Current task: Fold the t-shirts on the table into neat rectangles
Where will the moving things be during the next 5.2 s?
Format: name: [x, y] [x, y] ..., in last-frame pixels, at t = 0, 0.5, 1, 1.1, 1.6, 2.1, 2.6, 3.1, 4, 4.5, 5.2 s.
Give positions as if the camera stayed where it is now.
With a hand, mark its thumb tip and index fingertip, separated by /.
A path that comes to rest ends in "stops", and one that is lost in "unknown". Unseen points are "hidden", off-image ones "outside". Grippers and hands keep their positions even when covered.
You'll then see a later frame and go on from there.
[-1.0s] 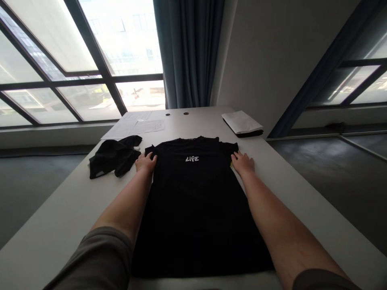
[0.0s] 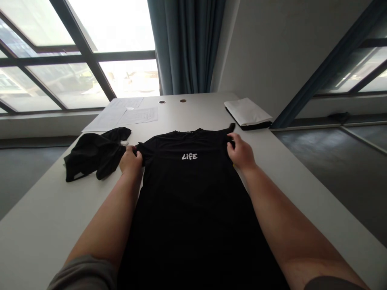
black t-shirt with white and yellow print: [193, 205] [192, 204] [192, 203] [192, 203] [193, 200] [192, 202] [195, 212] [192, 215] [186, 222] [177, 213] [178, 211]
left hand: [138, 152]/[135, 150] [146, 150]/[148, 145] [173, 165]/[172, 153] [172, 164]/[171, 153] [174, 140]/[165, 135] [171, 138]/[164, 133] [158, 219]/[166, 202] [147, 219]/[148, 199] [139, 219]/[142, 197] [121, 249]/[126, 226] [113, 283]/[117, 277]
right hand: [229, 145]/[228, 134] [205, 169]/[200, 158] [205, 168]/[200, 158] [205, 168]/[200, 158] [204, 168]/[200, 157] [203, 167]/[199, 156] [207, 168]/[201, 161] [243, 223]/[234, 205] [216, 200]/[210, 195] [147, 156]/[153, 150] [160, 138]/[158, 139]

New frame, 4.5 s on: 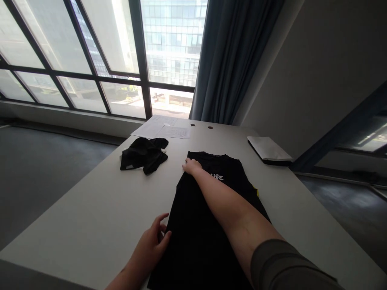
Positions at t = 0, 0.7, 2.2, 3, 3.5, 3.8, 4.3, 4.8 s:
black t-shirt with white and yellow print: [206, 219] [209, 217] [227, 208] [217, 216] [219, 214] [223, 200] [224, 213] [228, 224]
left hand: [169, 231]/[169, 214] [169, 251]/[169, 249] outside outside/[235, 289] [219, 274]/[223, 275] [216, 250]/[220, 245] [184, 272]/[206, 254] [199, 285]/outside
right hand: [183, 164]/[186, 161] [196, 153]/[192, 153] [238, 166]/[235, 164] [215, 161]/[217, 155] [235, 174]/[230, 170] [253, 255]/[238, 238] [258, 288]/[242, 275] outside

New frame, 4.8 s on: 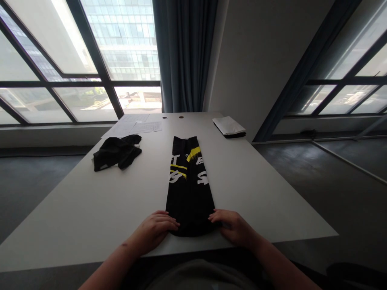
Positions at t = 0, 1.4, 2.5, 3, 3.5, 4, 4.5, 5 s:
black t-shirt with white and yellow print: [189, 185] [189, 177] [190, 194] [189, 192] [190, 190] [190, 189] [191, 193] [190, 192]
left hand: [168, 228]/[179, 233] [187, 207]/[192, 193] [173, 193]/[175, 183] [172, 155]/[170, 150] [168, 147]/[167, 147] [170, 161]/[168, 159] [180, 167]/[182, 160] [176, 171]/[176, 161]
right hand: [221, 228]/[211, 224] [207, 211]/[206, 194] [213, 213]/[206, 202] [191, 153]/[196, 150] [192, 143]/[193, 143] [198, 158]/[195, 155] [196, 164]/[193, 157] [198, 166]/[197, 156]

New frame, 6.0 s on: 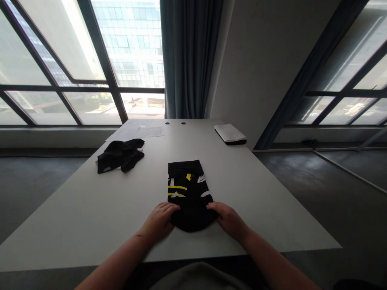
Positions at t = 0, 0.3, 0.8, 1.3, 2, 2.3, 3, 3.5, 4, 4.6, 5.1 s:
black t-shirt with white and yellow print: [189, 196] [190, 200] [193, 199] [192, 194] [191, 196] [192, 197] [197, 198] [195, 195] [192, 192] [226, 164] [216, 103]
left hand: [167, 222]/[180, 210] [165, 226]/[177, 223] [169, 187]/[172, 191] [172, 180]/[173, 176] [183, 187]/[179, 177] [189, 193]/[189, 182] [197, 184]/[194, 173] [198, 178]/[196, 179] [192, 173]/[191, 177] [194, 177]/[193, 177] [201, 175]/[199, 177]
right hand: [218, 215]/[207, 209] [219, 220]/[208, 216] [218, 189]/[218, 197] [211, 181]/[209, 179] [201, 187]/[199, 177] [199, 190]/[199, 179] [208, 180]/[208, 179] [208, 175]/[209, 176] [202, 188]/[198, 182] [226, 152]/[221, 150] [226, 101]/[229, 96]

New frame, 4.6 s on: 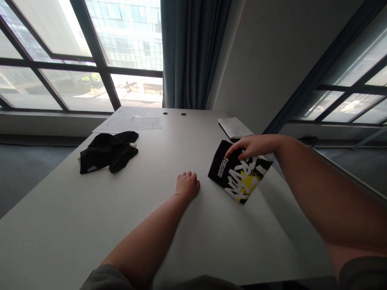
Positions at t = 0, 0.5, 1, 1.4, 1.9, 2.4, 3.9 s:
black t-shirt with white and yellow print: [239, 172] [227, 91] [233, 115] [236, 129] stops
black Nike t-shirt: [109, 151] [109, 151] [109, 151] [109, 151] [109, 151] [107, 150] [174, 167]
left hand: [197, 181]/[195, 180] [204, 179]/[202, 180] [203, 178]/[201, 180] [203, 178]/[201, 180] [192, 171]/[192, 172] [130, 156]/[122, 150] [173, 184]/[174, 174]
right hand: [237, 155]/[230, 152] [240, 90]/[243, 83] unknown

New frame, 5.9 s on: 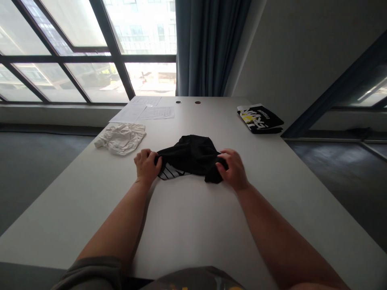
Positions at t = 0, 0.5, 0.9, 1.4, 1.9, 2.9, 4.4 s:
black Nike t-shirt: [189, 159] [191, 155] [195, 165] [192, 164] [190, 163] [191, 175] [175, 180]
left hand: [160, 158]/[158, 156] [165, 163]/[165, 159] [162, 158]/[159, 160] [170, 166]/[171, 158] [160, 157]/[158, 157] [178, 171]/[188, 169] [161, 160]/[158, 153]
right hand: [218, 164]/[217, 157] [215, 167]/[211, 162] [234, 156]/[237, 150] [212, 168]/[213, 158] [231, 155]/[231, 154] [211, 165]/[210, 149] [207, 174]/[206, 171]

